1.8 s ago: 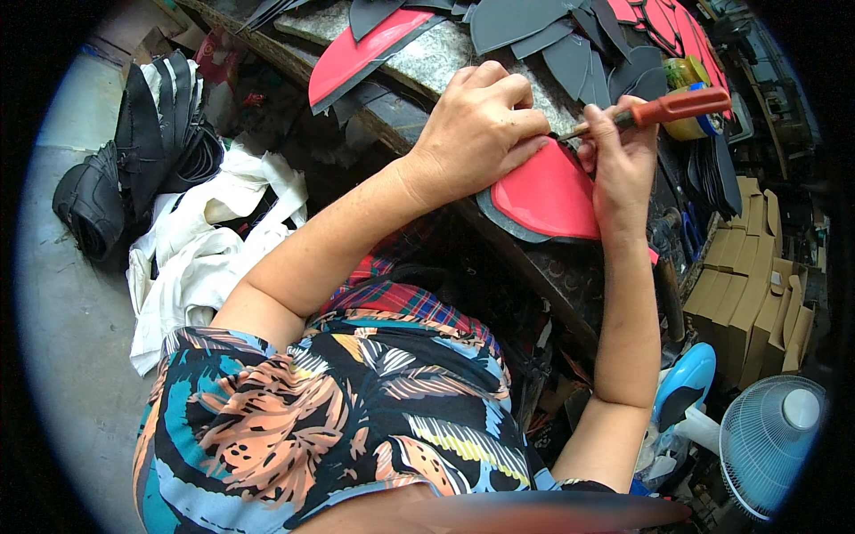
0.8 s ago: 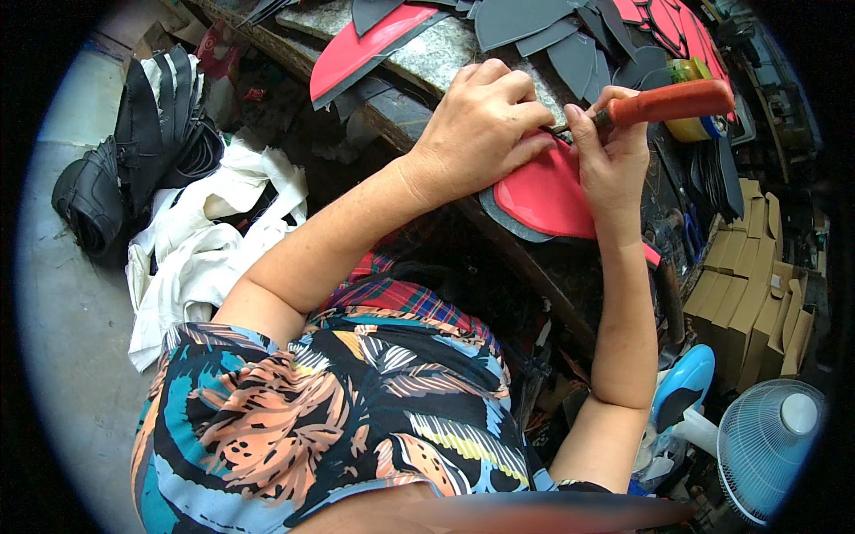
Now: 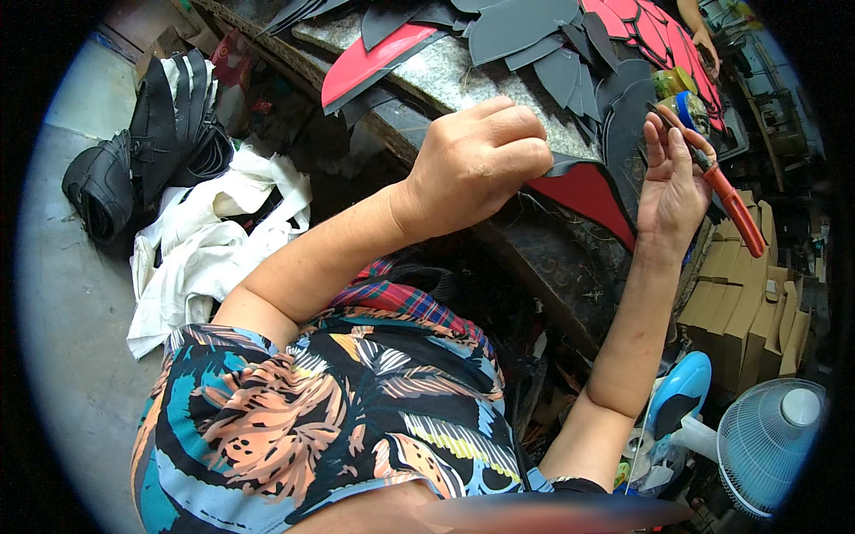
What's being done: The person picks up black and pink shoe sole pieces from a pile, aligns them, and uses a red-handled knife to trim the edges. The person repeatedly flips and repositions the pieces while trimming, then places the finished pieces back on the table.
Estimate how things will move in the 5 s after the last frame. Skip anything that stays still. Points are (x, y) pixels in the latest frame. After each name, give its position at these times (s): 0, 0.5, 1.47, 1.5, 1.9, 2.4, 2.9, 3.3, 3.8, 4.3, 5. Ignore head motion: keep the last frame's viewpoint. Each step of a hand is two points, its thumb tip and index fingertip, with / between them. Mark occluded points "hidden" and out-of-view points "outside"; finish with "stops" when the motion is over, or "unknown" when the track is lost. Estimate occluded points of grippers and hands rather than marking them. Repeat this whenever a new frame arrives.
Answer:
pink and black shoe piece: (584, 191) (546, 197) (586, 146) (586, 146) (586, 139) (588, 138) (584, 147) (549, 171) (566, 192) (568, 193) (575, 192)
red-handled knife tool: (716, 178) (683, 139) (672, 143) (676, 144) (672, 138) (678, 142) (671, 141) (623, 115) (637, 120) stops
left hand: (516, 159)/(537, 155) (544, 137)/(555, 118) (545, 87)/(561, 69) (544, 87)/(559, 69) (534, 97)/(540, 104) (539, 100)/(540, 110) (539, 112)/(537, 113) (521, 111)/(509, 117) (530, 124)/(528, 134) (531, 135)/(530, 153) (527, 137)/(527, 152)
right hand: (678, 132)/(684, 127) (647, 135)/(647, 128) (647, 144)/(646, 139) (646, 144)/(647, 139) (638, 134)/(638, 129) (640, 131)/(639, 126) (629, 130)/(628, 125) (622, 149)/(630, 146) (588, 140)/(594, 97) (600, 134)/(612, 92) (599, 131)/(611, 94)

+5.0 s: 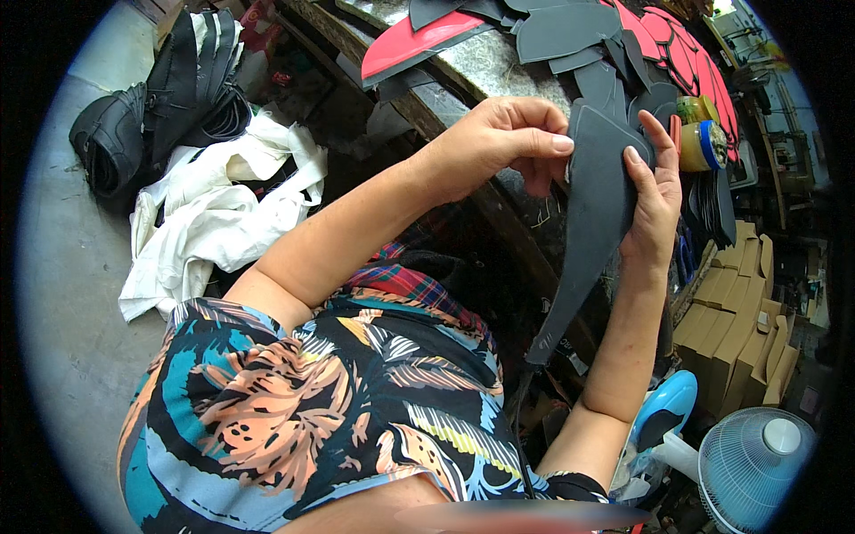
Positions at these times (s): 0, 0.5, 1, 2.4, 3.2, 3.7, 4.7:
pink and black shoe piece: (600, 200) (597, 197) (599, 182) (595, 166) (613, 241) (622, 256) (614, 255)
left hand: (565, 140)/(562, 154) (571, 150)/(571, 151) (562, 118)/(562, 125) (560, 133)/(557, 130) (601, 194)/(596, 186) (603, 207)/(602, 191) (600, 204)/(596, 196)
right hand: (629, 146)/(644, 112) (635, 143)/(652, 114) (685, 200)/(634, 144) (627, 153)/(626, 131) (629, 250)/(640, 228) (623, 269)/(645, 249) (627, 270)/(639, 250)

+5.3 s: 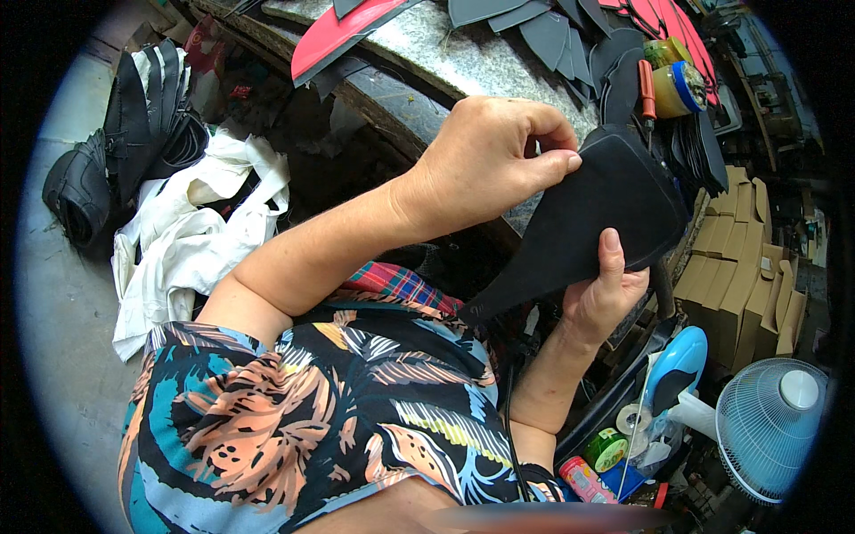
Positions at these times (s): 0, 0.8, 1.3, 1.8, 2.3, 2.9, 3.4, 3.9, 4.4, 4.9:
pink and black shoe piece: (590, 214) (581, 217) (581, 217) (603, 234) (549, 226) (536, 171) (544, 172) (542, 171) (543, 179) (546, 180)
red-handled knife tool: (648, 109) (648, 109) (648, 109) (648, 109) (647, 108) (685, 104) (673, 109) (643, 94) (624, 80) (643, 89)
left hand: (569, 163)/(563, 151) (567, 159)/(564, 156) (568, 157)/(562, 151) (565, 173)/(614, 131) (545, 171)/(563, 137) (526, 119)/(520, 98) (534, 123)/(540, 81) (533, 128)/(534, 89) (535, 131)/(538, 97) (532, 131)/(536, 101)
right hand: (606, 231)/(619, 208) (596, 235)/(609, 210) (594, 233)/(601, 209) (618, 228)/(602, 197) (644, 139)/(651, 140) (662, 117)/(655, 109) (617, 104)/(624, 88) (589, 95)/(595, 92) (568, 95)/(581, 87) (586, 91)/(595, 89)

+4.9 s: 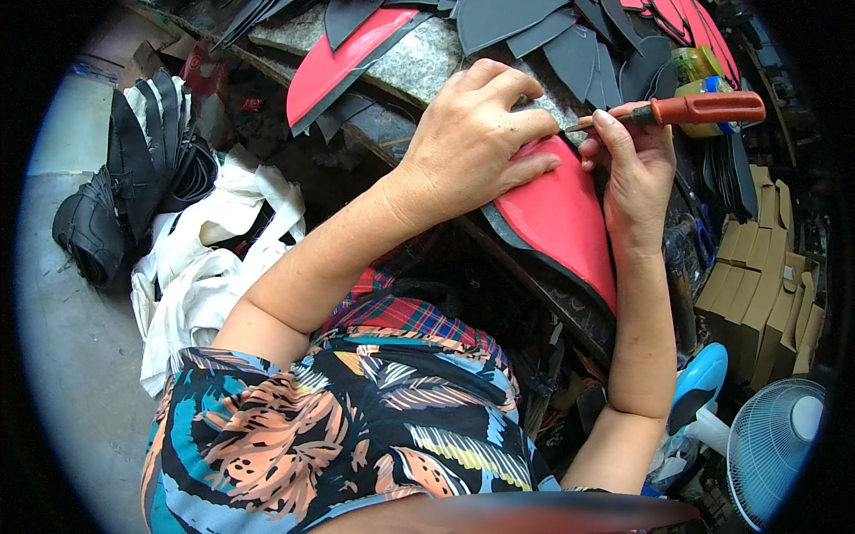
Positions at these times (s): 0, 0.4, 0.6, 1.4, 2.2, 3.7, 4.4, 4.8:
red-handled knife tool: (663, 112) (656, 108) (645, 106) (656, 107) (672, 117) (652, 110) (651, 98) (644, 111)
left hand: (544, 160)/(547, 127) (543, 161)/(544, 126) (545, 155)/(549, 119) (538, 156)/(543, 123) (544, 159)/(555, 137) (536, 161)/(531, 143) (535, 153)/(529, 130) (528, 115)/(528, 103)
right hand: (601, 113)/(611, 109) (595, 112)/(606, 105) (580, 118)/(595, 109) (591, 111)/(601, 105) (618, 117)/(625, 112) (592, 111)/(602, 106) (594, 111)/(601, 106) (641, 154)/(654, 141)

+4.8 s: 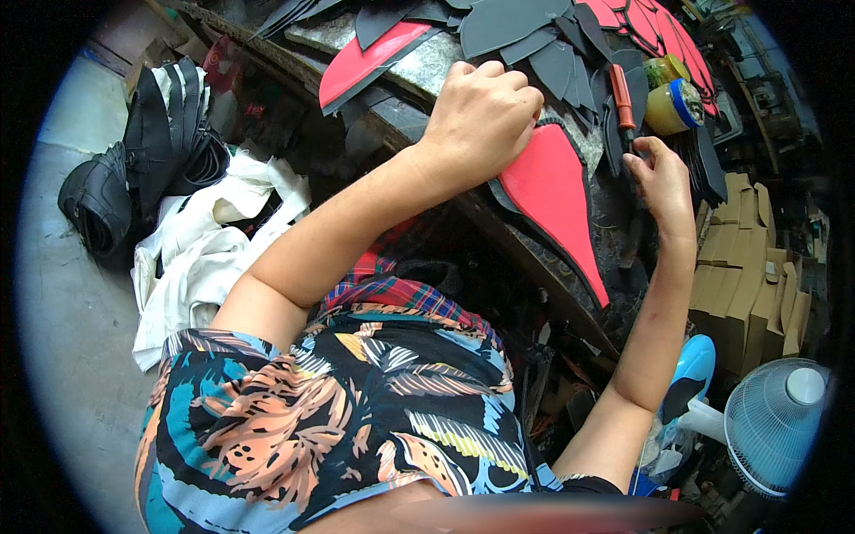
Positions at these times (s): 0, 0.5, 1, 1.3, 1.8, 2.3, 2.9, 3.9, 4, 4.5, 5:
pink and black shoe piece: (549, 194) (519, 161) (531, 190) (540, 211) (554, 198) (561, 204) (558, 190) (560, 193) (560, 193) (541, 209) (535, 212)
red-handled knife tool: (625, 117) (648, 138) stops
left hand: (527, 117)/(527, 107) (540, 82)/(550, 91) (545, 141)/(544, 148) (559, 165)/(555, 157) (550, 108)/(553, 121) (555, 127)/(547, 134) (543, 125)/(538, 114) (570, 142)/(574, 129) (568, 145)/(574, 131) (562, 159)/(562, 148) (562, 156)/(555, 146)
right hand: (624, 157)/(635, 146) (572, 138)/(582, 132) (591, 145)/(605, 114) (585, 153)/(591, 126) (588, 166)/(584, 140) (588, 168)/(586, 143) (594, 162)/(596, 143) (595, 160)/(602, 142) (590, 160)/(598, 143) (575, 166)/(584, 157) (568, 166)/(578, 151)

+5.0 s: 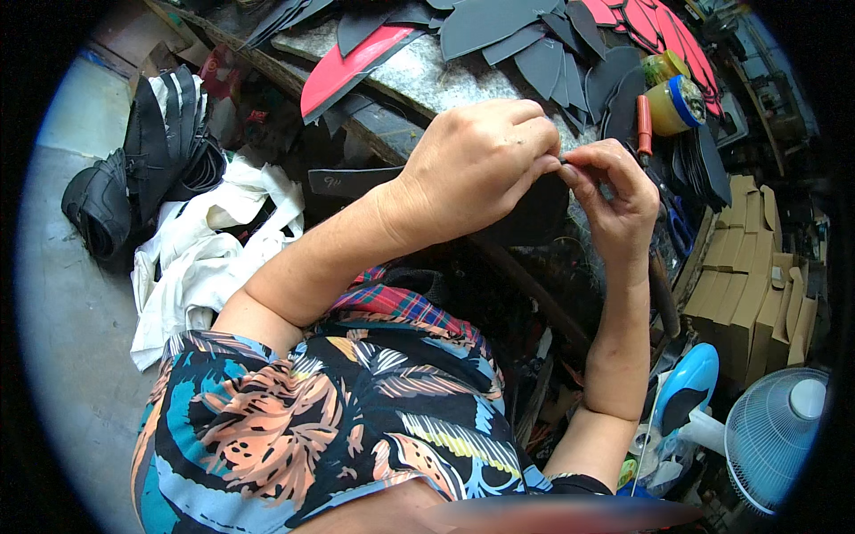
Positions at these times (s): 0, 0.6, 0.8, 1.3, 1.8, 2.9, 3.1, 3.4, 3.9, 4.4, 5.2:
pink and black shoe piece: (521, 219) (508, 217) (505, 219) (509, 215) (507, 237) (562, 155) (563, 171) (560, 178) (551, 190) (550, 202) (542, 213)
left hand: (549, 160)/(541, 149) (530, 160)/(521, 145) (531, 166)/(523, 153) (529, 149)/(519, 144) (533, 173)/(525, 161) (534, 100)/(534, 109) (532, 107)/(532, 115) (523, 113)/(525, 121) (517, 118)/(524, 108) (518, 140)/(515, 138) (528, 141)/(523, 134)
right hand: (557, 170)/(567, 154) (549, 168)/(554, 151) (547, 176)/(549, 162) (585, 147)/(558, 144) (548, 174)/(551, 183) (611, 149)/(587, 130) (589, 155)/(580, 137) (582, 162)/(574, 144) (569, 169)/(561, 153) (579, 157)/(563, 146) (570, 158)/(556, 147)

